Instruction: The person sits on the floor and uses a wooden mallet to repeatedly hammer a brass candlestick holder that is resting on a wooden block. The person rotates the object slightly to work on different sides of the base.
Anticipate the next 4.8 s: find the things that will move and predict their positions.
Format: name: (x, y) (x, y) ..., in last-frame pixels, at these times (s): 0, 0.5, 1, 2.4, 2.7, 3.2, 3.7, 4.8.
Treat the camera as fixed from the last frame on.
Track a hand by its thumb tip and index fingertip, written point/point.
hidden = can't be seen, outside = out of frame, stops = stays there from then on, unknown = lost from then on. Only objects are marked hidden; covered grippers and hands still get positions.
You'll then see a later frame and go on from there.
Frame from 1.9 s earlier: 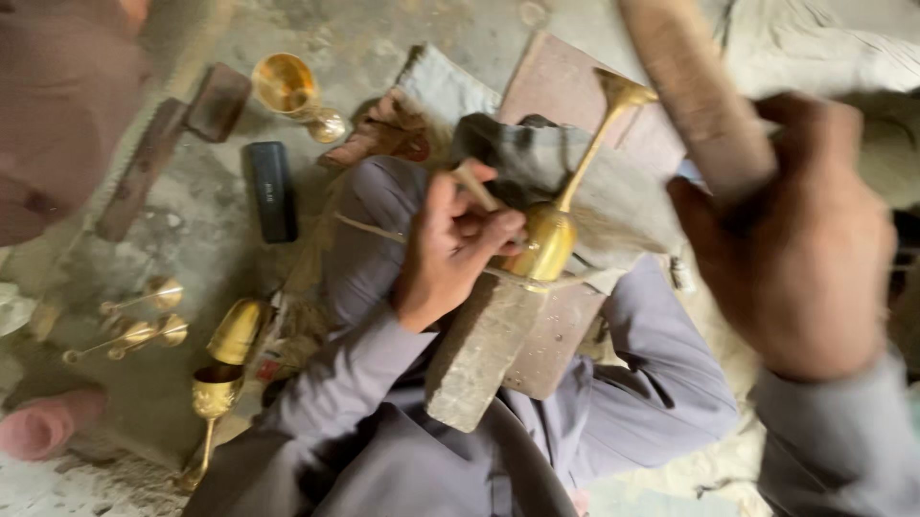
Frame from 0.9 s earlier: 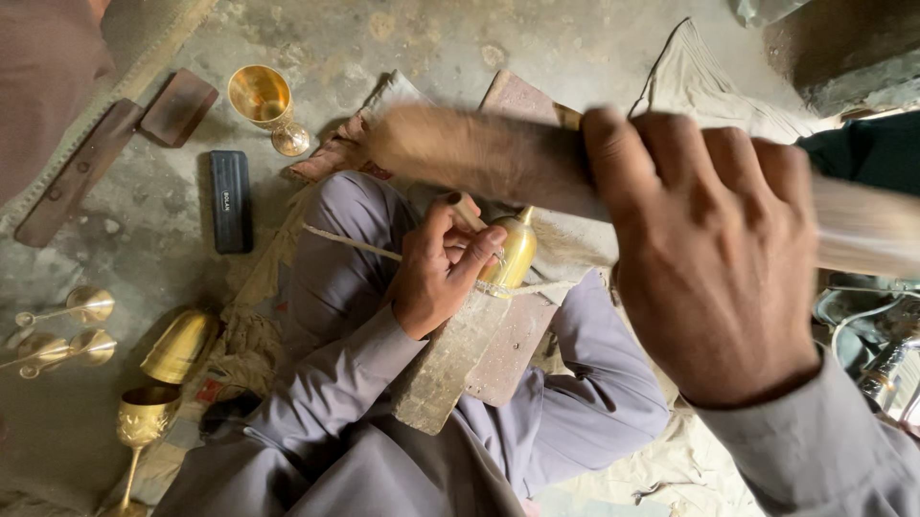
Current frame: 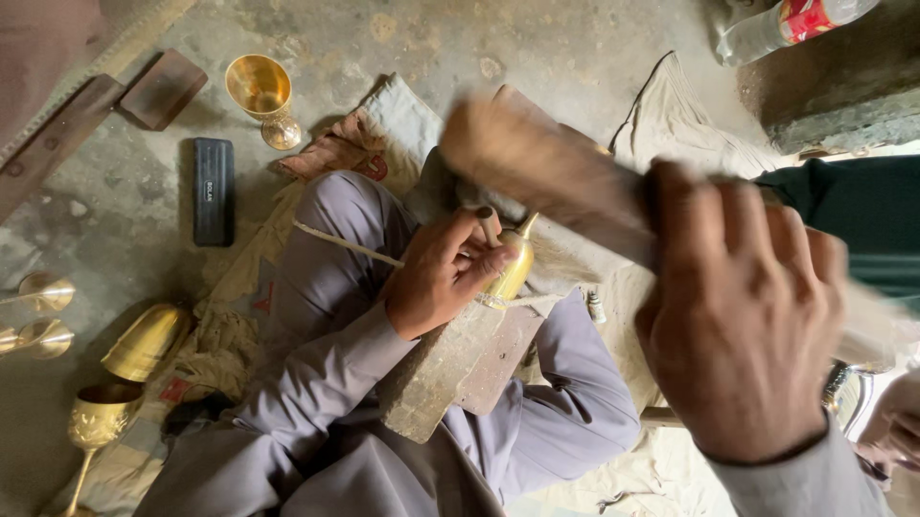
wooden mallet stick: (654, 223) (673, 239) (684, 265) (717, 268) (687, 296) (706, 306) (671, 316) (521, 403)
small metal chisel: (492, 233) (501, 243) (515, 241) (532, 243) (524, 248) (524, 251) (529, 255) (411, 249)
left hand: (511, 257)/(497, 237) (518, 258)/(501, 248) (525, 265)/(518, 246) (533, 265)/(531, 238) (532, 274)/(525, 245) (526, 278)/(523, 245) (529, 281)/(531, 247) (412, 278)/(408, 255)
right hand: (680, 203)/(676, 179) (682, 229)/(681, 206) (694, 263)/(700, 240) (711, 284)/(720, 249) (689, 306)/(681, 264) (688, 303)/(707, 261) (674, 329)/(679, 293) (495, 391)/(505, 384)

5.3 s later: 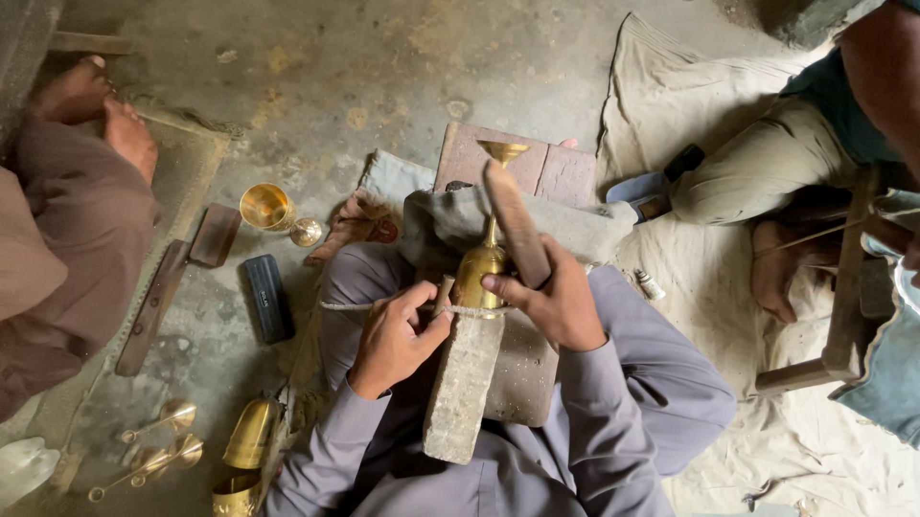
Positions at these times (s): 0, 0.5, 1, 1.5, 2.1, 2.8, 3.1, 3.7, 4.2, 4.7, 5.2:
wooden mallet stick: (529, 256) (589, 324) (640, 294) (634, 242) (597, 249) (605, 286) (624, 300) (698, 337) (680, 309) (674, 313) (675, 305)
small metal chisel: (443, 296) (439, 267) (496, 250) (502, 247) (463, 266) hidden hidden (480, 263) (510, 269) (519, 271) (530, 279)
left hand: (448, 315)/(439, 304) (463, 283)/(448, 255) (510, 270)/(496, 231) (513, 271)/(495, 239) (485, 283)/(461, 258) (476, 291)/(454, 277) (475, 300)/(456, 284) (491, 277)/(477, 245) (527, 284)/(509, 249) (530, 291)/(519, 254) (529, 304)/(532, 263)
right hand: (485, 281)/(510, 250) (554, 328)/(576, 314) (614, 331)/(643, 272) (655, 268)/(647, 219) (625, 278)/(625, 210) (620, 305)/(638, 231) (643, 309)/(651, 242) (718, 347)/(722, 303) (688, 308)/(688, 278) (689, 315)/(681, 277) (676, 333)/(695, 288)

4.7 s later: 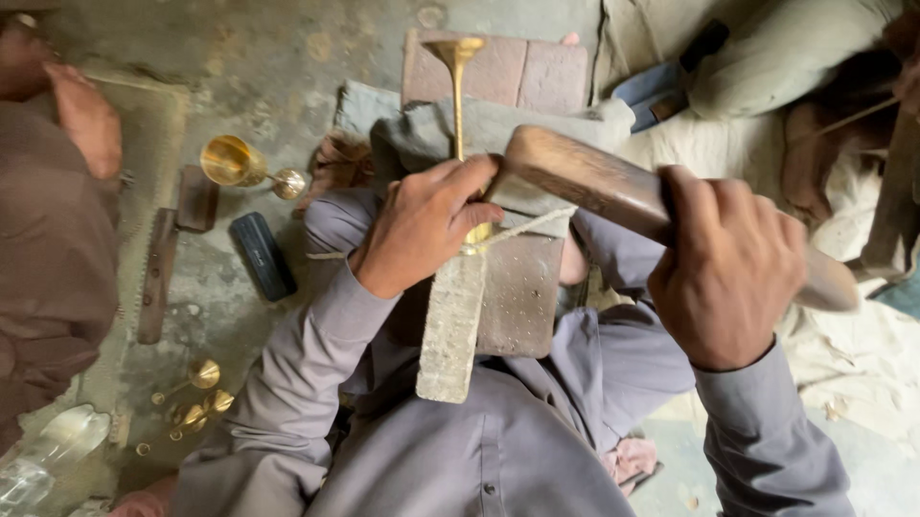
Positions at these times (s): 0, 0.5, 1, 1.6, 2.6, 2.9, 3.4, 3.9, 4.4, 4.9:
wooden mallet stick: (668, 215) (674, 205) (665, 286) (670, 314) (571, 208) (591, 183) (635, 151) (634, 152) (654, 241) (629, 265)
small metal chisel: (490, 190) (503, 197) (520, 223) (439, 203) hidden hidden (447, 196) (453, 190) (530, 216) (540, 202)
left hand: (505, 211)/(490, 170) (504, 226)/(503, 179) (510, 248)/(519, 210) (465, 212)/(450, 185) (448, 238)/(435, 219) (446, 225)/(424, 212) (467, 209)/(448, 180) (472, 211)/(448, 182) (510, 237)/(520, 208) (512, 192)/(549, 182)
right hand: (689, 215)/(674, 170) (678, 237)/(698, 182) (670, 311)/(682, 252) (645, 334)/(678, 298) (562, 214)/(548, 154) (585, 151)/(566, 127) (666, 177)/(633, 120) (641, 151)/(637, 124) (622, 285)/(643, 248) (619, 298)/(636, 271)

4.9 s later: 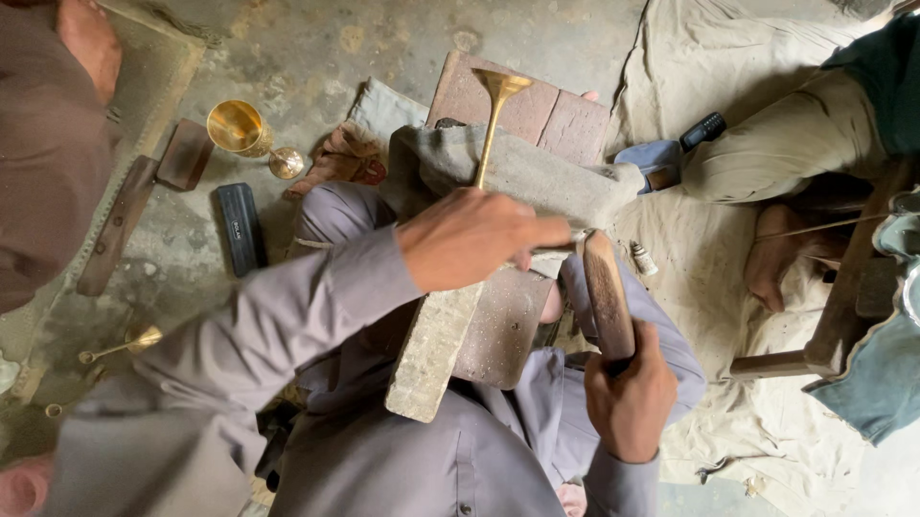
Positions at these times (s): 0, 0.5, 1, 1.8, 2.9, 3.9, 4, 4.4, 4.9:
wooden mallet stick: (615, 323) (640, 289) (677, 253) (614, 356) (661, 289) (693, 264) (679, 298) (647, 332) (703, 342)
small metal chisel: (552, 247) (470, 245) (491, 234) (554, 281) (531, 239) (495, 235) (509, 243) (548, 266) (482, 219)
left hand: (529, 232)/(564, 231) (489, 258)/(472, 234) (500, 257)/(486, 233) (525, 289)/(554, 274) (510, 240)/(541, 216) (505, 258)/(493, 232) (520, 263)/(514, 234) (524, 276)/(561, 254) (496, 245)/(483, 222)
right hand: (601, 352)/(620, 329) (616, 294)/(660, 283) (660, 259)/(675, 235) (562, 351)/(591, 349) (620, 293)/(666, 291) (698, 296)/(708, 227) (699, 313)/(712, 246) (633, 358)/(675, 327) (672, 358)/(721, 326)

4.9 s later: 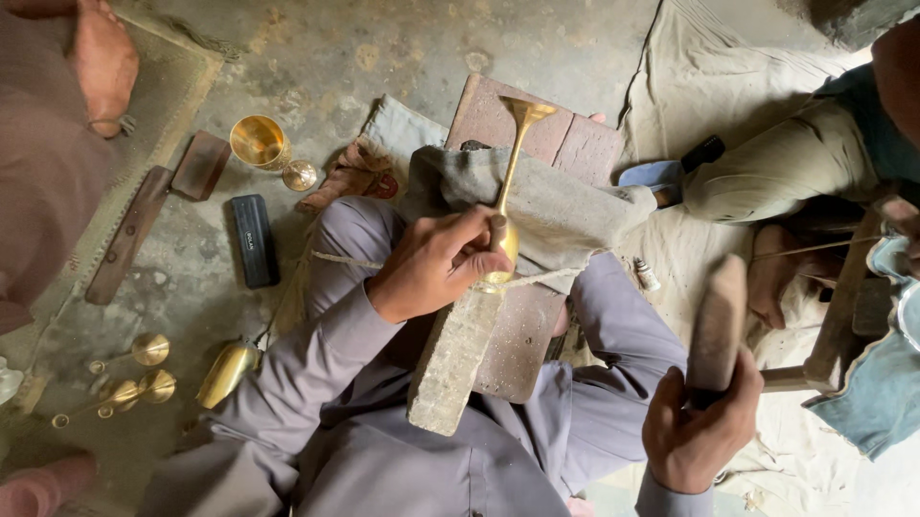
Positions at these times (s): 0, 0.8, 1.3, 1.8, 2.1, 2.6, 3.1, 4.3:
wooden mallet stick: (712, 359) (612, 276) (707, 335) (771, 308) (662, 349) (670, 364) (698, 335) (713, 358)
small metal chisel: (496, 234) (485, 217) (478, 207) (542, 241) (565, 279) (555, 286) (531, 269) (558, 279)
left hand: (510, 261)/(496, 236) (478, 271)/(468, 253) (501, 228)/(492, 203) (542, 268)/(546, 224) (538, 298)/(585, 264) (517, 266)/(581, 276) (532, 297)/(540, 254) (544, 295)/(570, 262)
right hand: (680, 374)/(730, 343) (643, 280)/(620, 218) (703, 353)/(742, 306) (677, 343)/(747, 299) (654, 381)/(688, 346) (642, 368)/(685, 350) (696, 362)/(750, 321) (671, 380)/(703, 348)

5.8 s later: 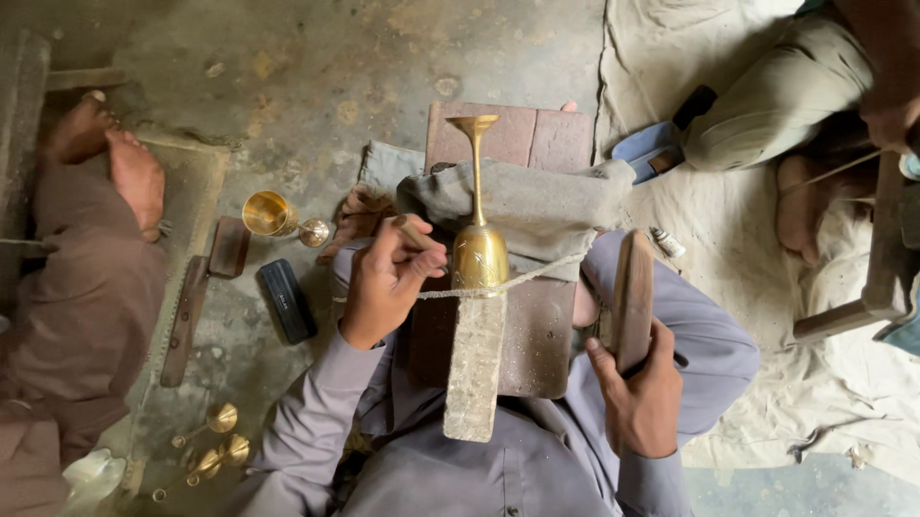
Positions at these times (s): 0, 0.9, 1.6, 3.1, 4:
wooden mallet stick: (630, 327) (632, 256) (499, 201) (592, 207) (712, 308)
small metal chisel: (421, 241) (492, 261) (438, 246) (444, 258) (515, 255)
left hand: (440, 253)/(429, 229) (483, 270)/(494, 246) (462, 258)/(449, 258) (462, 261)/(453, 258) (516, 278)/(517, 238)
right hand: (592, 343)/(640, 313) (621, 267)/(626, 215) (536, 202)/(507, 166) (583, 189)/(572, 171) (661, 332)/(708, 300)

